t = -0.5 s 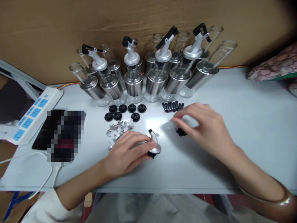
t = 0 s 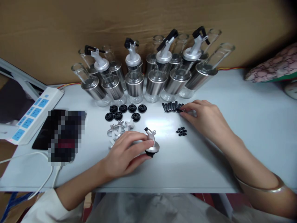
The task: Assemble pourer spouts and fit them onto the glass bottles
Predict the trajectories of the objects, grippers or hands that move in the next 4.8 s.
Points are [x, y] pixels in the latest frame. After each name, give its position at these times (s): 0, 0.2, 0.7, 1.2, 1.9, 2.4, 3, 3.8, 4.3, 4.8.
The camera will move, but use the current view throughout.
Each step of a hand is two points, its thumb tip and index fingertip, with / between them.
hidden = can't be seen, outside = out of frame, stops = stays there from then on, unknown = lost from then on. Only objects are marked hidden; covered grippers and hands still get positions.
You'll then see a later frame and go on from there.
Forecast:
silver pourer spout with black stopper: [152, 144] [153, 143] [151, 140] [147, 143] [144, 138] [145, 141] [158, 142] [165, 153] [169, 159] [157, 151]
black plastic spout lever: [181, 108] [184, 108] [174, 117] [164, 137] [154, 138] [157, 142] [161, 129] [153, 158] [161, 145] [160, 142]
left hand: [149, 154]/[154, 145] [149, 156]/[154, 146] [148, 153]/[158, 148] [151, 155]/[151, 146] [148, 148]/[148, 139] [149, 148]/[148, 140] [146, 147]/[154, 144] [145, 147]/[151, 146] [144, 146]/[152, 147] [155, 161]/[155, 147]
right hand: [182, 112]/[181, 113] [186, 110]/[184, 111] [181, 117]/[177, 116] [170, 133]/[164, 136] [161, 136]/[157, 135] [159, 139]/[154, 138] [165, 131]/[163, 133] [155, 181]/[159, 171] [167, 162]/[169, 156] [167, 153]/[157, 148]

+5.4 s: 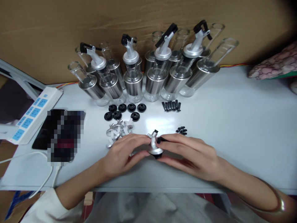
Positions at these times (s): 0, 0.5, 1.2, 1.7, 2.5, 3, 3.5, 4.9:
black plastic spout lever: [161, 140] [158, 140] [158, 139] [159, 141] [162, 144] [160, 129] [157, 134] [157, 137]
left hand: [148, 153]/[152, 144] [148, 151]/[154, 148] [151, 160]/[154, 148] [150, 156]/[155, 147] [152, 157]/[156, 146] [156, 159]/[161, 154] [154, 158]/[160, 150] [152, 161]/[159, 151]
right hand: [163, 157]/[159, 147] [160, 154]/[156, 147] [160, 157]/[156, 149] [160, 154]/[157, 150] [168, 143]/[159, 140] [170, 137]/[160, 129] [167, 141]/[163, 141] [159, 165]/[160, 144]

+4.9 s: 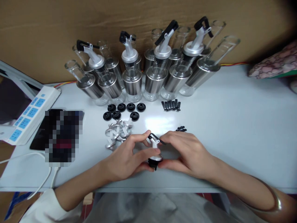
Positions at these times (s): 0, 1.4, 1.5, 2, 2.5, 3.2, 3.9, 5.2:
silver pourer spout with black stopper: [155, 154] [154, 149] [154, 149] [157, 147] [156, 149] [158, 146] [159, 147] [158, 144]
black plastic spout lever: [156, 138] [153, 135] [153, 134] [149, 134] [145, 139] [147, 142] [146, 142] [149, 149]
left hand: [151, 162]/[158, 152] [151, 164]/[156, 147] [149, 162]/[156, 146] [147, 152]/[149, 138] [144, 147]/[144, 140] [147, 151]/[144, 145] [147, 153]/[145, 142] [144, 150]/[142, 152]
right hand: [159, 165]/[159, 145] [159, 156]/[157, 144] [160, 155]/[156, 143] [160, 147]/[154, 147] [162, 146]/[151, 146] [160, 153]/[148, 134] [160, 156]/[152, 142] [161, 154]/[158, 137]

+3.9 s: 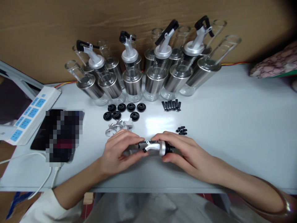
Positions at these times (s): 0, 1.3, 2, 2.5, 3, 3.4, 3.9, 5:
silver pourer spout with black stopper: [159, 147] [158, 144] [154, 142] [155, 146] [157, 151] [159, 152] [159, 152] [157, 149]
black plastic spout lever: [147, 142] [149, 149] [143, 150] [144, 152] [144, 154] [146, 155] [144, 154] [145, 153]
left hand: [147, 153]/[145, 143] [144, 150]/[143, 153] [137, 144]/[136, 154] [138, 146]/[136, 154] [140, 150]/[138, 155] [143, 154]/[141, 156] [144, 155]/[142, 156] [142, 150]/[141, 154]
right hand: [160, 156]/[152, 143] [161, 155]/[158, 137] [165, 144]/[162, 136] [167, 146]/[167, 143] [169, 152]/[170, 151] [173, 153]/[174, 155] [174, 155]/[175, 151] [169, 149]/[166, 148]

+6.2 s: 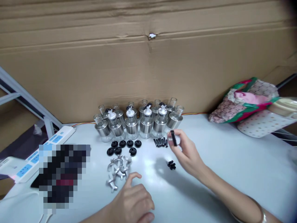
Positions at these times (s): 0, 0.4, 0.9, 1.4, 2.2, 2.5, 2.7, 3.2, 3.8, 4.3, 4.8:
silver pourer spout with black stopper: [174, 140] [185, 116] [206, 112] [194, 139] [165, 147] [166, 140] [164, 137] [166, 138] [159, 143] [159, 143] [161, 145]
black plastic spout lever: [174, 138] [186, 114] [207, 110] [196, 136] [166, 145] [171, 133] [167, 128] [167, 127] [162, 134] [163, 136] [165, 138]
glass bottle with steel sleeve: [174, 120] [174, 121] [185, 118] [167, 167] [152, 178] [151, 181] [155, 187] [157, 189] [156, 185] [156, 187] [158, 191]
left hand: [152, 212]/[152, 212] [148, 204]/[153, 212] outside outside/[154, 171] outside/[155, 180] outside/[153, 181] outside/[156, 185] outside/[157, 189] outside/[158, 192] outside/[158, 192] outside/[159, 190]
right hand: [172, 139]/[170, 138] [177, 112]/[182, 114] [189, 108]/[202, 112] [172, 134]/[190, 139] [151, 149]/[163, 148] [161, 132]/[163, 138] [164, 127]/[162, 136] [168, 127]/[163, 137] [156, 136]/[156, 142] [161, 139]/[152, 143] [165, 142]/[156, 144]

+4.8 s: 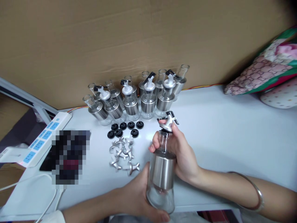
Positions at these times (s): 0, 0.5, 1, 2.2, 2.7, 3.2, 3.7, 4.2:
silver pourer spout with black stopper: [167, 126] [166, 130] [177, 129] [197, 78] stops
black plastic spout lever: [172, 117] [168, 121] [181, 117] [204, 68] stops
glass bottle with steel sleeve: [162, 172] [163, 175] [168, 174] [184, 98] [182, 101] stops
bare silver spout shell: [132, 168] [132, 168] [132, 168] [132, 168] [132, 168] [133, 168] [151, 152] [156, 156]
right hand: [172, 122]/[160, 125] [170, 127]/[160, 132] [181, 119]/[170, 127] [194, 81]/[196, 74] [153, 148]/[149, 152] [140, 168]/[144, 167] [158, 152]/[161, 156] [160, 149]/[162, 156]

